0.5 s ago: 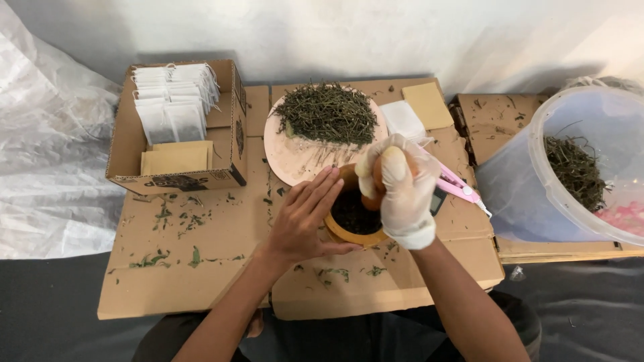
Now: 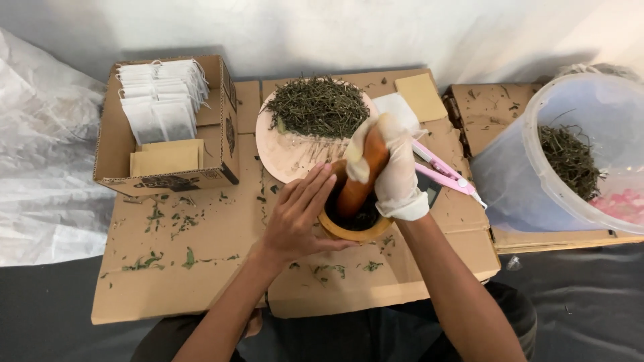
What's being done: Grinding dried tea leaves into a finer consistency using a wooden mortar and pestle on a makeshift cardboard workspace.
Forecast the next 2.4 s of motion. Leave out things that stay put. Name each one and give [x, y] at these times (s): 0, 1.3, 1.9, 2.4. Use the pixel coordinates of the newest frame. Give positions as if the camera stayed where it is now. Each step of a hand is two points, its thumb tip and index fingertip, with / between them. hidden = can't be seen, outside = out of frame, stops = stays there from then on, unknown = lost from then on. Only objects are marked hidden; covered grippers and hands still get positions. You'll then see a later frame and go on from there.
wooden pestle: [363, 171] [371, 186] [365, 171] [362, 175]
right hand: [393, 115]/[367, 145] [371, 140]/[360, 182] [379, 96]/[355, 142] [347, 122]/[339, 166]

